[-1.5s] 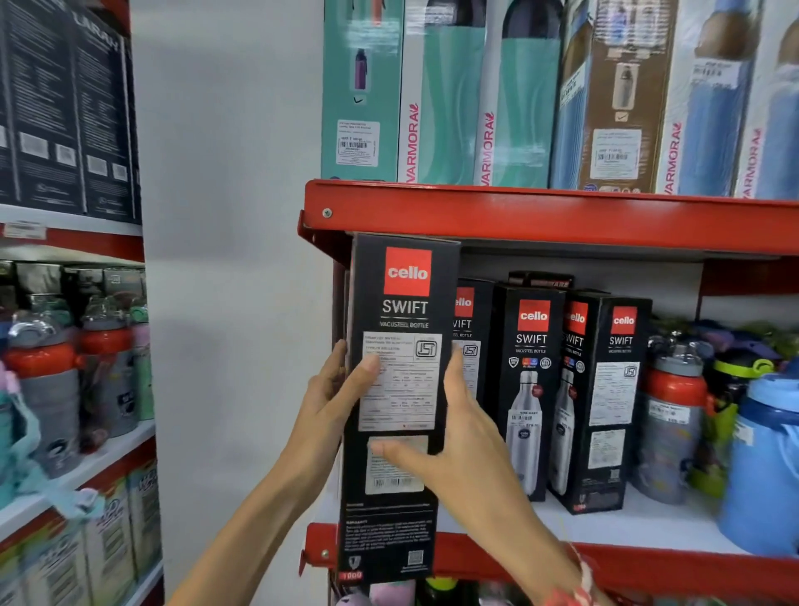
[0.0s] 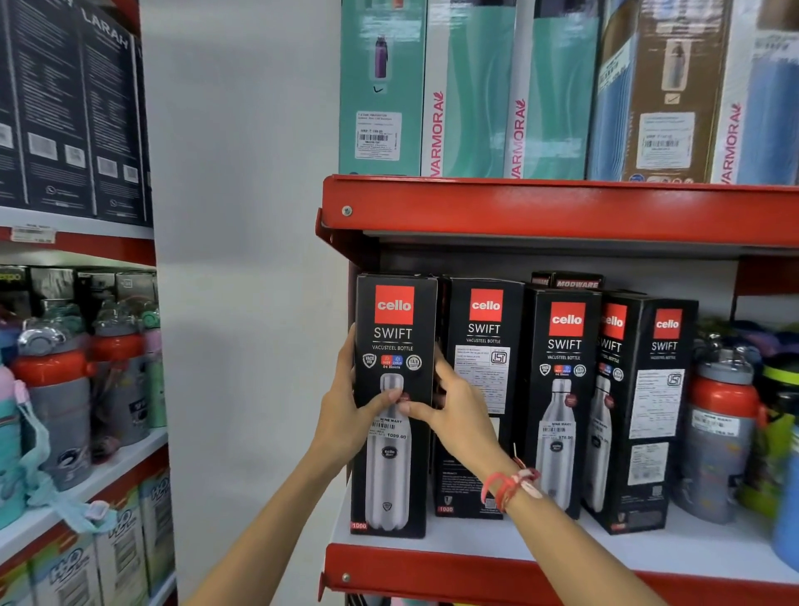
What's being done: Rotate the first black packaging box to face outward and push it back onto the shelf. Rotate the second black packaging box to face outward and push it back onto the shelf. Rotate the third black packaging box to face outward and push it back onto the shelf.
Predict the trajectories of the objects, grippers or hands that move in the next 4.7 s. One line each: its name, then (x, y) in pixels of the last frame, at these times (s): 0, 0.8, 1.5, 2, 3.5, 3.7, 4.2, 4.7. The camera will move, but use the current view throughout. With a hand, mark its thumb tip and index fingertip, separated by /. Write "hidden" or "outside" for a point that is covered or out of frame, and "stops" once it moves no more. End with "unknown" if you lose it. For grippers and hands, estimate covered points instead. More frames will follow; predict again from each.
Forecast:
black Cello Swift bottle box: (479, 394) (489, 401) (573, 431) (514, 396) (486, 402) stops
small black Cello Swift bottle box: (640, 411) (640, 411) (640, 411) (640, 411) (686, 395) (685, 412) (635, 407) (645, 410)
left hand: (398, 390)/(359, 328) (416, 381)/(406, 354) (523, 417)/(501, 376) (508, 400)/(457, 347) (676, 436)/(625, 383) (703, 460)/(658, 390) (645, 433)/(593, 378) (622, 430)/(594, 394)
right hand: (395, 406)/(429, 339) (438, 393)/(525, 347) (555, 420)/(598, 323) (504, 384)/(529, 319) (698, 418)/(739, 351) (731, 444)/(729, 359) (664, 423)/(659, 359) (657, 415)/(701, 351)

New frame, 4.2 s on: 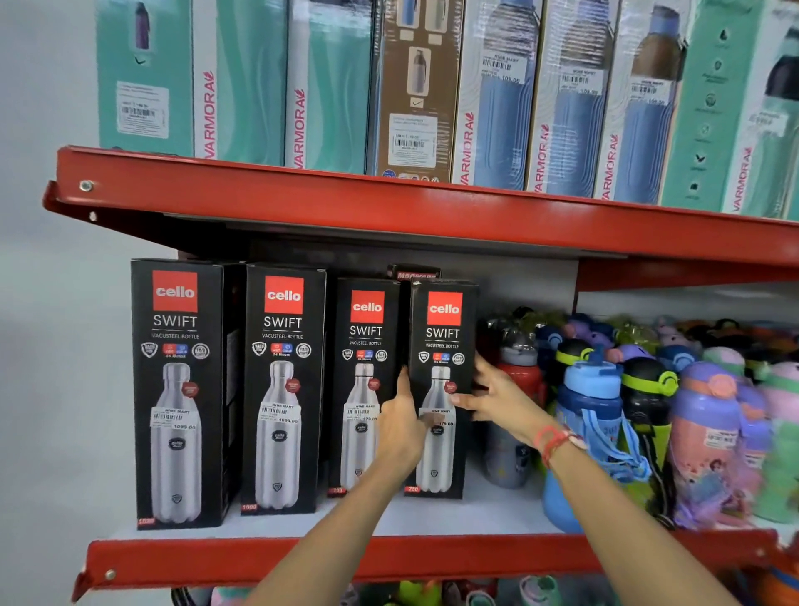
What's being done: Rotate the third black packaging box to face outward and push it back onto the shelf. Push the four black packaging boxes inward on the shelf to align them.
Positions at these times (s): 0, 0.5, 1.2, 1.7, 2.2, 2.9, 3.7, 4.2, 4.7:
black Cello Swift bottle box: (181, 392) (181, 392) (172, 392) (148, 401) stops
black Cello Swift bottle box: (282, 389) (282, 389) (282, 389) (282, 389) (279, 386) (272, 398) stops
small black Cello Swift bottle box: (365, 386) (365, 386) (365, 386) (365, 386) (365, 386) (365, 386) (362, 385) (364, 398) (360, 404)
left hand: (436, 412)/(403, 363) (404, 409)/(391, 377) (102, 453)/(125, 411) (64, 485)/(90, 435) (239, 490)/(238, 436) (195, 500)/(215, 455) (350, 443)/(326, 427) (343, 484)/(322, 452) (354, 490)/(346, 456)
right hand: (448, 402)/(459, 345) (445, 395)/(484, 336) (148, 463)/(211, 407) (128, 508)/(188, 432) (276, 450)/(312, 420) (283, 496)/(309, 445) (374, 449)/(392, 426) (377, 486)/(393, 448) (418, 477)/(424, 451)

